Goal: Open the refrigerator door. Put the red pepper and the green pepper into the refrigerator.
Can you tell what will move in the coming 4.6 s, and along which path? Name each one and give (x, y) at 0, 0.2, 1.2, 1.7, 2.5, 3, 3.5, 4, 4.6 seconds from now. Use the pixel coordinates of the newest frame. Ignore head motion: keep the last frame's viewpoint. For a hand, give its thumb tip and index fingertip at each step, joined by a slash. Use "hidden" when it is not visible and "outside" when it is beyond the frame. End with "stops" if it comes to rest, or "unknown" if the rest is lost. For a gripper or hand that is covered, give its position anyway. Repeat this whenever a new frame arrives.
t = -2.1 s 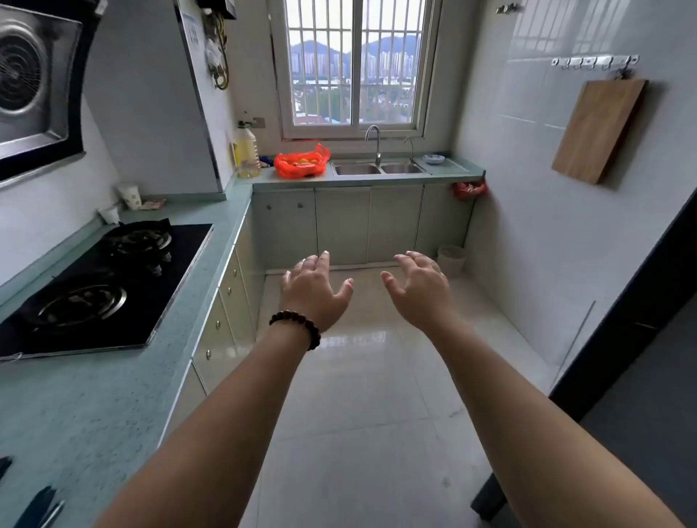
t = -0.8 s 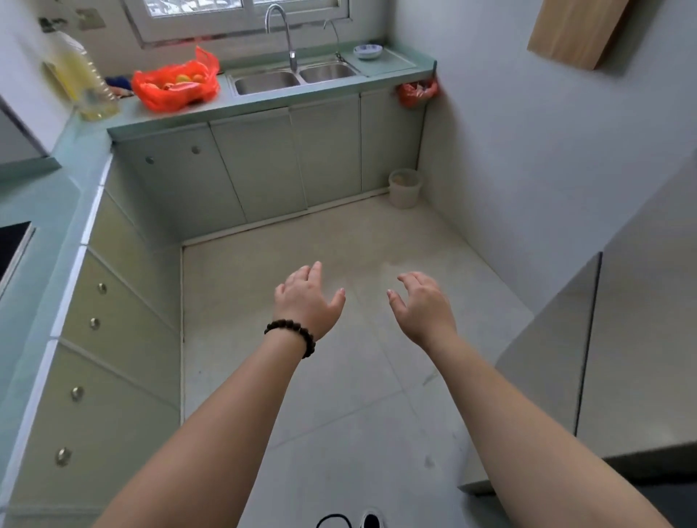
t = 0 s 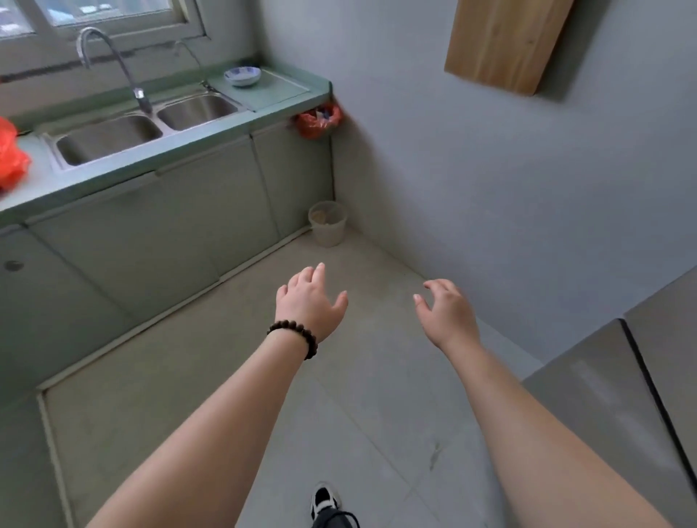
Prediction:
left hand: (343, 288)/(318, 259) (363, 248)/(346, 221) (617, 173)/(626, 152) outside outside outside outside (678, 332)/outside (653, 461)/outside
right hand: (418, 295)/(426, 286) (430, 265)/(440, 260) (629, 203)/(648, 207) (691, 193)/outside outside (638, 197)/outside (620, 211)/outside (564, 398)/(696, 460) unknown

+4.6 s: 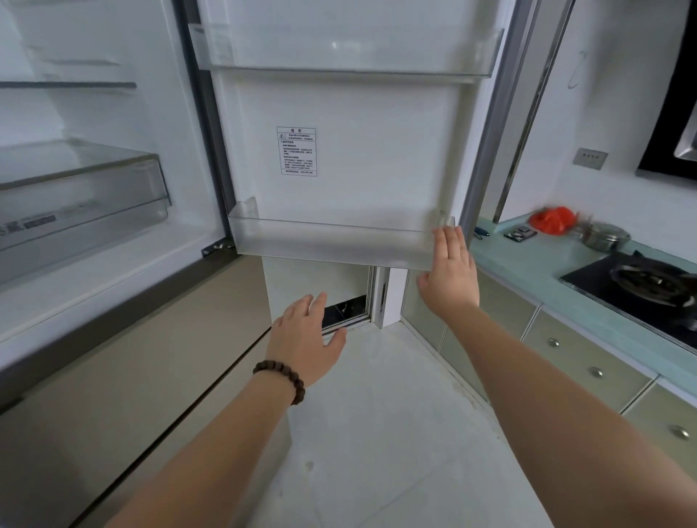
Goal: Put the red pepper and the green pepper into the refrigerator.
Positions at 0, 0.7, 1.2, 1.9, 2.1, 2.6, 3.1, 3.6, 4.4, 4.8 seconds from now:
refrigerator upper door: (354, 114) (481, 268) stops
left hand: (342, 323)/(321, 289) (421, 379)/(409, 337) outside unknown
right hand: (431, 271)/(441, 227) (473, 384)/(510, 354) outside unknown

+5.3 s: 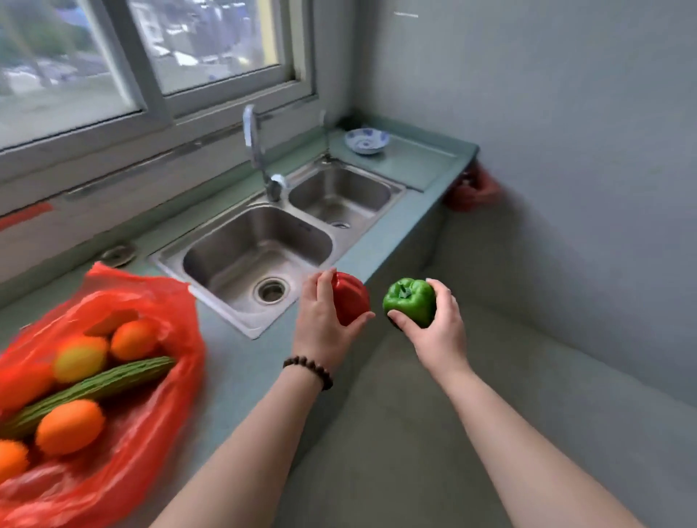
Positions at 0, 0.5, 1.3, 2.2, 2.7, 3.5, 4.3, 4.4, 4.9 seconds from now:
red bell pepper: (344, 298) (668, 326) outside outside outside outside outside outside outside
green bell pepper: (409, 303) outside outside outside hidden hidden outside outside outside
left hand: (373, 315)/(334, 270) outside/(677, 291) outside outside outside outside outside outside outside
right hand: (390, 312)/(424, 279) outside outside outside unknown

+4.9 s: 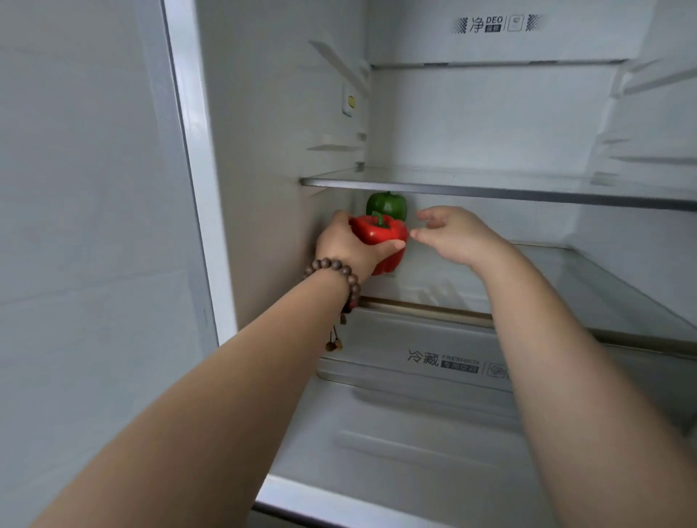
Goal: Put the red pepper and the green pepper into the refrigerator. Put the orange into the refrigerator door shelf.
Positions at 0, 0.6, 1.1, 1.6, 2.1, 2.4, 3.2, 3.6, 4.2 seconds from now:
red bell pepper: (378, 243) (383, 227) (387, 227) (383, 236) stops
left hand: (402, 239)/(357, 218) (403, 227)/(373, 214) (383, 227)/(361, 216) (373, 376)/(351, 325) outside unknown
right hand: (405, 233)/(414, 215) (404, 310)/(424, 302) (405, 310)/(424, 301) (410, 341)/(424, 295) outside unknown

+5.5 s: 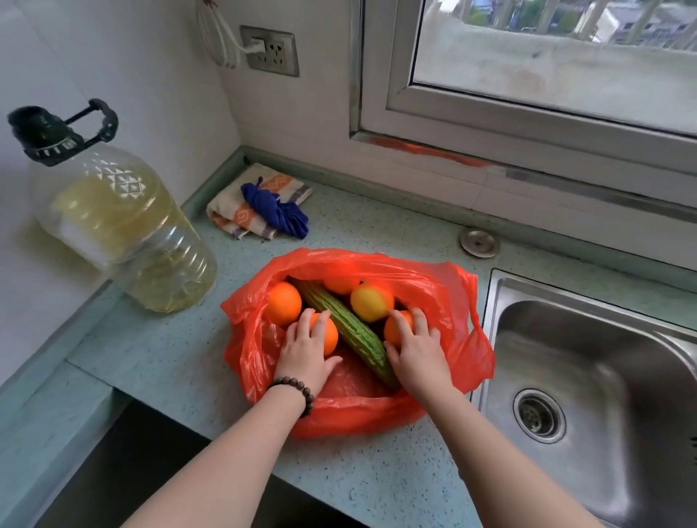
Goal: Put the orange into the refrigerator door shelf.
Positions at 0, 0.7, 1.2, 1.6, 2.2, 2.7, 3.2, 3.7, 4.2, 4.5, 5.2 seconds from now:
orange: (319, 334) (323, 335) outside outside hidden hidden hidden hidden hidden hidden hidden
orange: (402, 328) (400, 361) outside hidden hidden hidden hidden hidden hidden hidden hidden
left hand: (341, 351)/(326, 308) (339, 355)/(328, 303) outside outside unknown
right hand: (388, 339)/(393, 307) (372, 363)/(399, 332) outside unknown

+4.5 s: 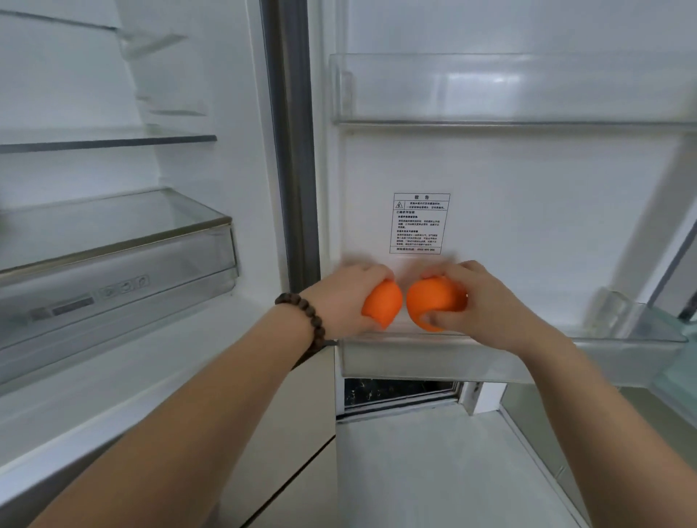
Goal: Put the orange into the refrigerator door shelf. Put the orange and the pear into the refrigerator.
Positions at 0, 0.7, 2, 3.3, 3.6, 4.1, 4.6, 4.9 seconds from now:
orange: (378, 303) (384, 323) hidden hidden hidden hidden hidden hidden
left hand: (389, 324)/(396, 277) (398, 305)/(395, 265) unknown
right hand: (425, 319)/(416, 273) (430, 308)/(432, 268) unknown

